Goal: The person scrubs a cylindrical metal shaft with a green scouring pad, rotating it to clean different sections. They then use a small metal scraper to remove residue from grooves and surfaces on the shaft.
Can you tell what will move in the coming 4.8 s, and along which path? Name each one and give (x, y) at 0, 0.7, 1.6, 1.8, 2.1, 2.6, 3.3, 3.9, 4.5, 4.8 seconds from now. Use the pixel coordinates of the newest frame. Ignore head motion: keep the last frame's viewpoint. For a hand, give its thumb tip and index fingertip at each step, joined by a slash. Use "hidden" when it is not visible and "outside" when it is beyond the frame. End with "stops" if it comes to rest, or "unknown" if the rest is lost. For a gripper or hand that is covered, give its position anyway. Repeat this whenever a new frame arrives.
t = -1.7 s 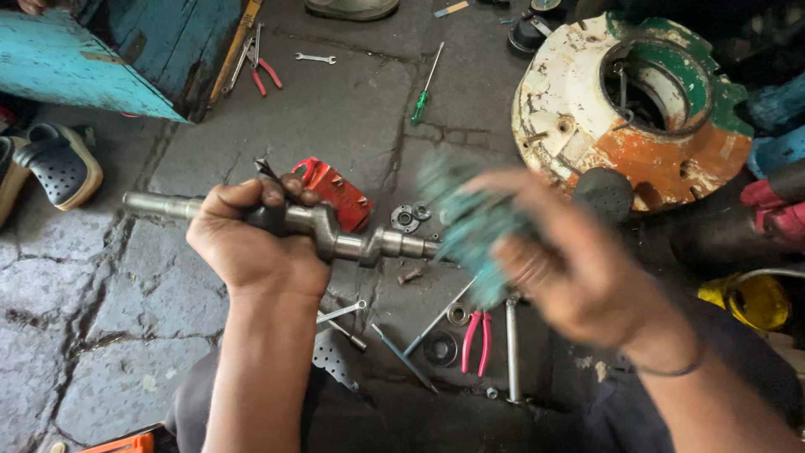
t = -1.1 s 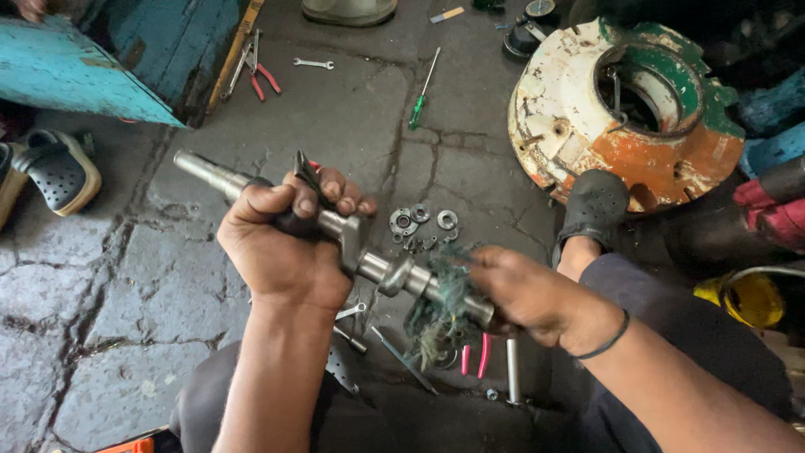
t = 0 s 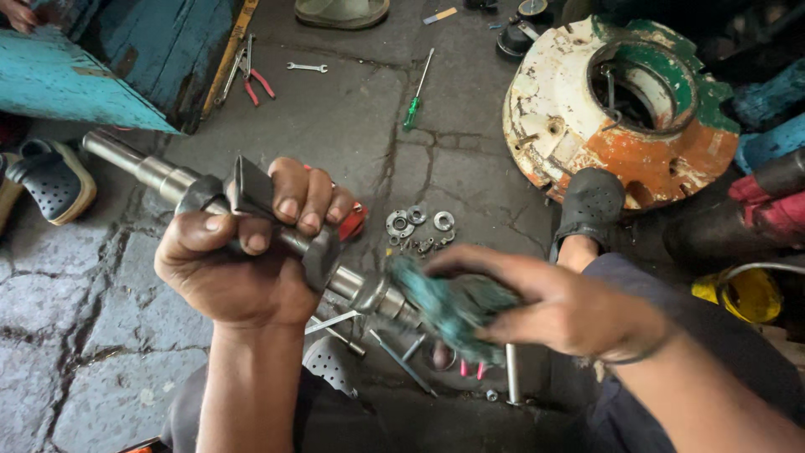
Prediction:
steel crankshaft: (302, 247) (340, 246) (363, 278) (361, 254) (331, 240) (338, 241) (338, 244) (358, 248) (366, 260) (371, 259)
green scouring pad: (455, 306) (436, 280) (402, 354) (416, 287) (426, 259) (426, 278) (443, 267) (440, 303) (439, 324) (445, 312)
small dark flat scraper: (252, 189) (311, 183) (350, 215) (386, 200) (330, 189) (325, 181) (313, 181) (357, 193) (330, 185) (333, 184)
left hand: (209, 222)/(248, 258) (270, 220)/(298, 235) (303, 237)/(321, 272) (361, 219)/(370, 240) (319, 200)/(324, 207) (299, 201)/(310, 211) (278, 207)/(299, 221) (323, 212)/(333, 227) (290, 202)/(309, 234) (295, 201)/(313, 232)
right hand: (484, 335)/(438, 296) (429, 270)/(417, 276) (414, 314)/(404, 340) (395, 323)/(394, 301) (406, 280)/(430, 234) (409, 319)/(415, 267) (451, 303)/(429, 244) (414, 334)/(432, 290) (446, 267)/(428, 282) (467, 272)/(436, 266)

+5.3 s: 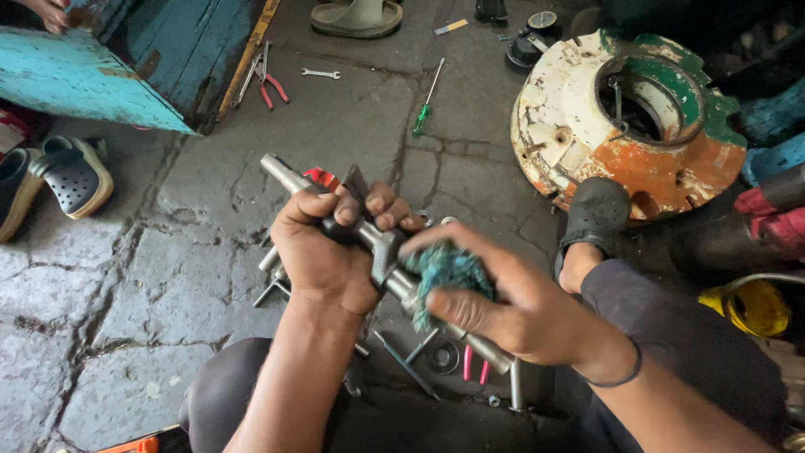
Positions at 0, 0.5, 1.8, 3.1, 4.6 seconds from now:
steel crankshaft: (379, 252) (390, 262) (364, 242) (381, 255) (360, 244)
green scouring pad: (448, 277) (460, 286) (451, 315) (419, 307) (530, 193)
small dark flat scraper: (356, 184) (375, 192) (333, 176) (383, 200) (329, 181)
left hand: (321, 196)/(335, 223) (339, 201)/(350, 232) (293, 199)/(319, 217) (335, 229)/(355, 252) (295, 206)/(319, 223)
right hand: (438, 294)/(411, 260) (441, 312)/(431, 292) (442, 309)/(412, 279) (411, 316)/(387, 303) (558, 168)/(525, 151)

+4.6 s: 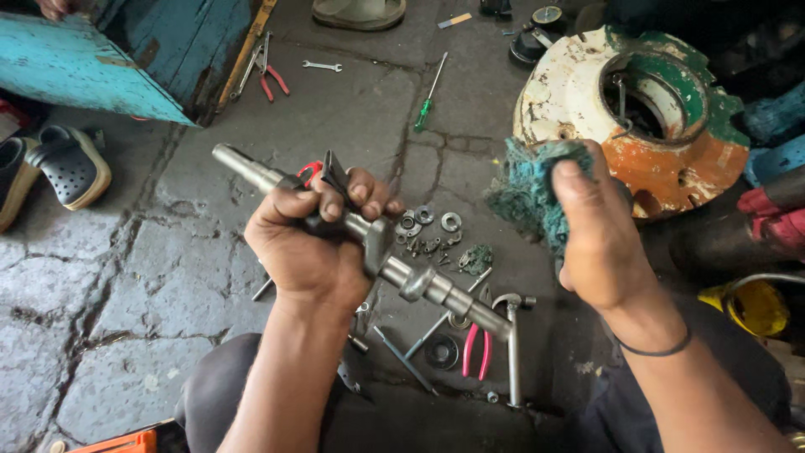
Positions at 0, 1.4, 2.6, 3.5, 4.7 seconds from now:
steel crankshaft: (365, 239) (428, 267) (371, 250) (385, 213) (399, 237)
green scouring pad: (538, 189) (472, 243) (442, 286) (409, 313) hidden
small dark flat scraper: (333, 174) (451, 191) (440, 240) (468, 228) (461, 227)
left hand: (299, 199)/(323, 217) (388, 205)/(443, 204) (309, 184)/(341, 209) (342, 153)/(387, 191) (354, 176)/(396, 194)
right hand: (566, 164)/(533, 147) (477, 212)/(485, 193) (448, 242)/(438, 233) (474, 238)/(482, 236) (480, 233)/(458, 217)

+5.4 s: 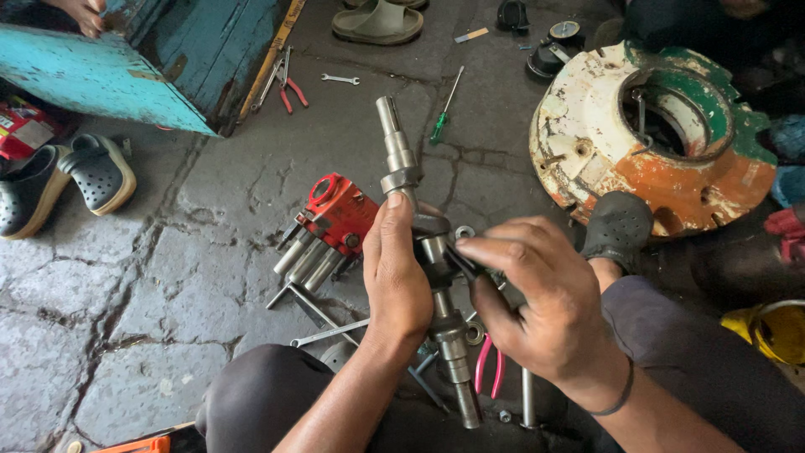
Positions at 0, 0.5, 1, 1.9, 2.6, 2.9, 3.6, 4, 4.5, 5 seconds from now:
small dark flat scraper: (464, 262) (468, 254) (467, 260) (478, 242) (475, 252) (483, 240) (466, 254) (489, 234) (487, 245) (474, 256)
left hand: (392, 201)/(431, 218) (398, 202)/(435, 222) (403, 201)/(438, 219) (398, 203)/(423, 217) (402, 206)/(429, 220) (402, 205)/(432, 221) (414, 203)/(431, 221) (386, 200)/(436, 217) (388, 198)/(437, 217) (405, 201)/(442, 214)
right hand: (477, 274)/(466, 238) (480, 263)/(466, 242) (497, 271)/(464, 249) (501, 268)/(470, 243) (499, 266)/(469, 242) (506, 259)/(477, 234) (498, 262)/(467, 243) (491, 240)/(485, 227) (491, 256)/(483, 242) (488, 260)/(471, 252)

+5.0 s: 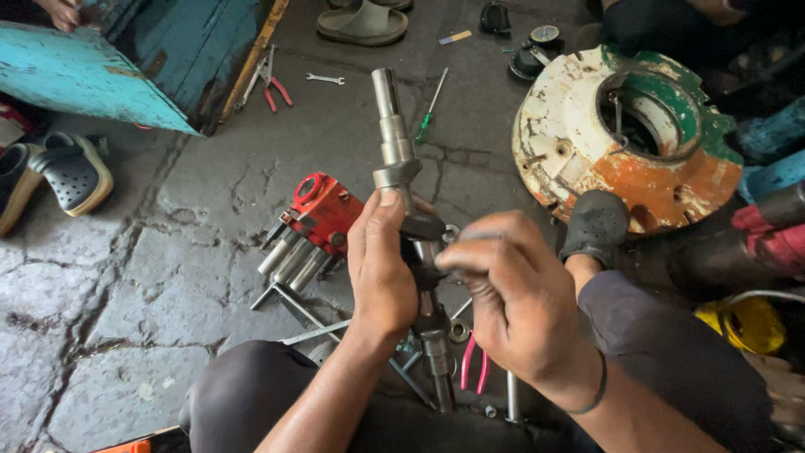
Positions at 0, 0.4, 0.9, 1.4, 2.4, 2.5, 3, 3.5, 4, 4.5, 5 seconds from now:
small dark flat scraper: (455, 249) (463, 244) (455, 242) (459, 235) (457, 234) (446, 251) (452, 243) (449, 246) (456, 244) (485, 228) (475, 247)
left hand: (388, 196)/(425, 210) (395, 201)/(420, 215) (400, 198)/(415, 215) (395, 196)/(415, 216) (395, 201)/(420, 222) (392, 199)/(419, 219) (394, 196)/(414, 215) (391, 200)/(417, 219) (393, 203)/(424, 222) (394, 201)/(429, 223) (410, 201)/(440, 228)
right hand: (469, 253)/(452, 245) (488, 257)/(458, 244) (484, 270)/(455, 250) (493, 249)/(465, 228) (477, 248)/(450, 228) (471, 253)/(440, 234) (480, 257)/(447, 239) (479, 276)/(447, 248) (480, 261)/(448, 245) (478, 230)/(472, 216) (463, 256)/(466, 236)

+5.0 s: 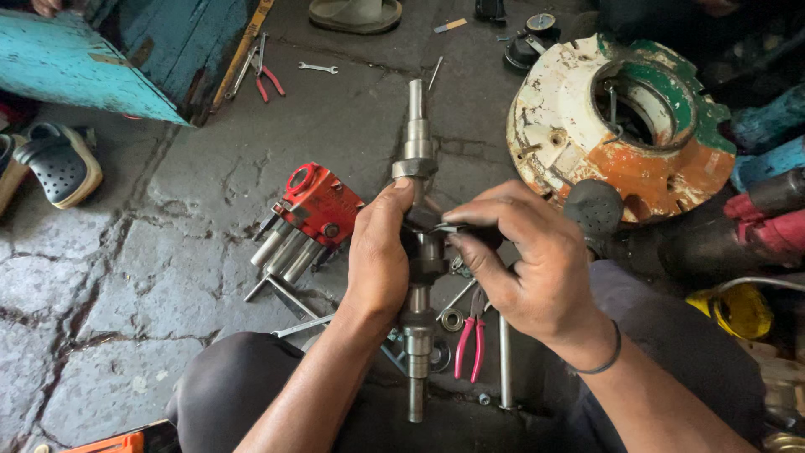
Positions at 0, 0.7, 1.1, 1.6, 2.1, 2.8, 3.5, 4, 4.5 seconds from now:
small dark flat scraper: (465, 232) (459, 248) (461, 234) (466, 237) (467, 232) (471, 226) (467, 229) stops
left hand: (400, 187)/(431, 214) (412, 187)/(440, 194) (410, 186)/(437, 203) (413, 196)/(441, 211) (401, 186)/(433, 209) (401, 184)/(438, 213) (399, 182)/(444, 212) (401, 184)/(444, 217) (399, 180)/(438, 213)

